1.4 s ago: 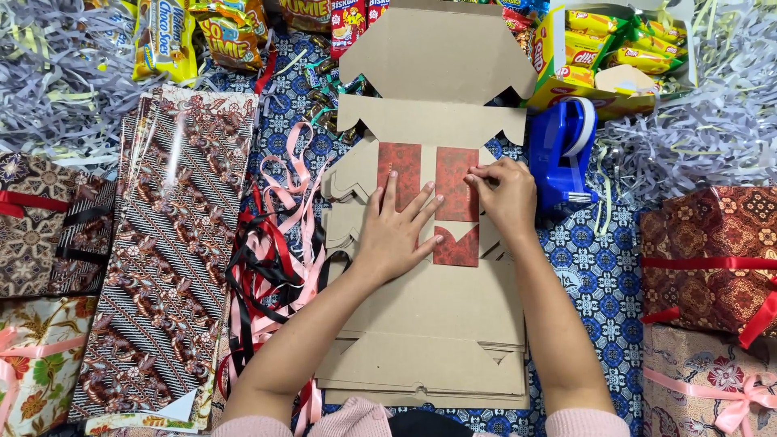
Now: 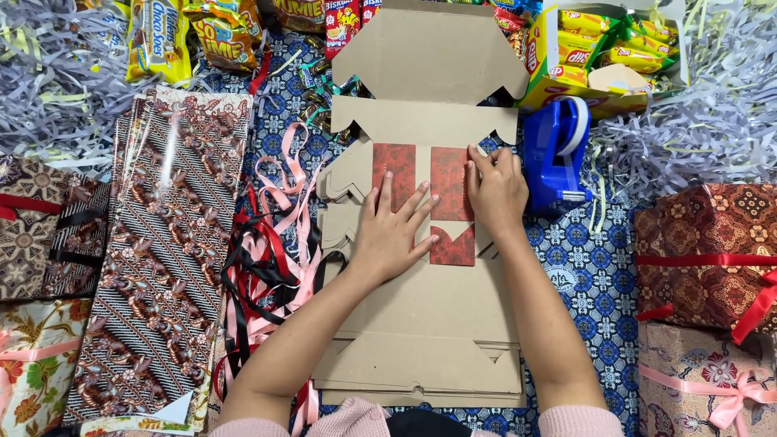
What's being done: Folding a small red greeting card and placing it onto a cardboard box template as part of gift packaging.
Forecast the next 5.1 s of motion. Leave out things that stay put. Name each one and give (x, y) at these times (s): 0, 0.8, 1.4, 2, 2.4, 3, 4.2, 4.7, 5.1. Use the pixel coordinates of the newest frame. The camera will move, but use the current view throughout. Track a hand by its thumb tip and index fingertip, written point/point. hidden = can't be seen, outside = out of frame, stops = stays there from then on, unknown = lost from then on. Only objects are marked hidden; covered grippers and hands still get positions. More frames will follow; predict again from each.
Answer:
cardboard box template with red flaps: (425, 141) (424, 140) (424, 141) (425, 141) (425, 141) (425, 141) (425, 137) (430, 142) (422, 167)
left hand: (437, 238)/(436, 195) (438, 236)/(434, 195) (438, 236)/(434, 195) (438, 236)/(435, 194) (438, 236)/(434, 195) (437, 236)/(435, 194) (404, 208)/(397, 181) (397, 196)/(381, 176) (374, 184)/(368, 171)
right hand: (472, 165)/(471, 152) (470, 183)/(469, 162) (468, 193)/(471, 159) (465, 203)/(468, 157) (464, 210)/(465, 157) (463, 220)/(464, 165) (465, 195)/(467, 159) (456, 213)/(451, 176) (444, 240)/(430, 218)

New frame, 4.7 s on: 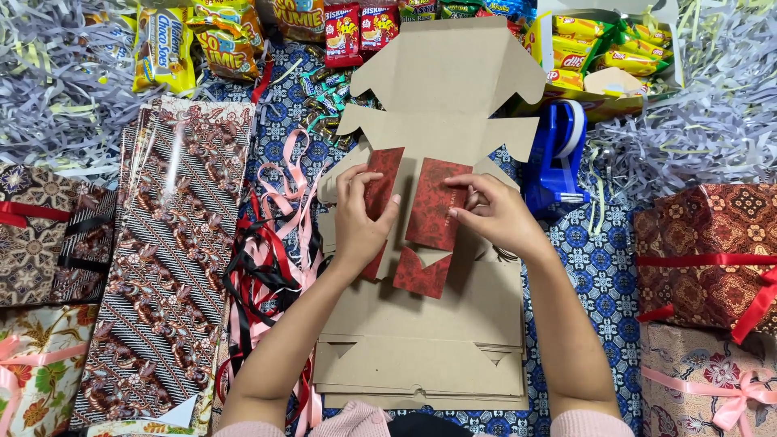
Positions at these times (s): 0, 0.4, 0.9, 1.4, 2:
cardboard box template with red flaps: (427, 146) (420, 170) (408, 186) (400, 186) (400, 185)
left hand: (396, 200)/(380, 180) (374, 188)/(368, 175) (376, 193)/(373, 175) (399, 207)/(387, 176) (419, 227)/(399, 187)
right hand: (455, 215)/(449, 179) (443, 242)/(429, 221) (435, 261)/(422, 246) (414, 253)/(408, 241) (486, 253)/(458, 219)

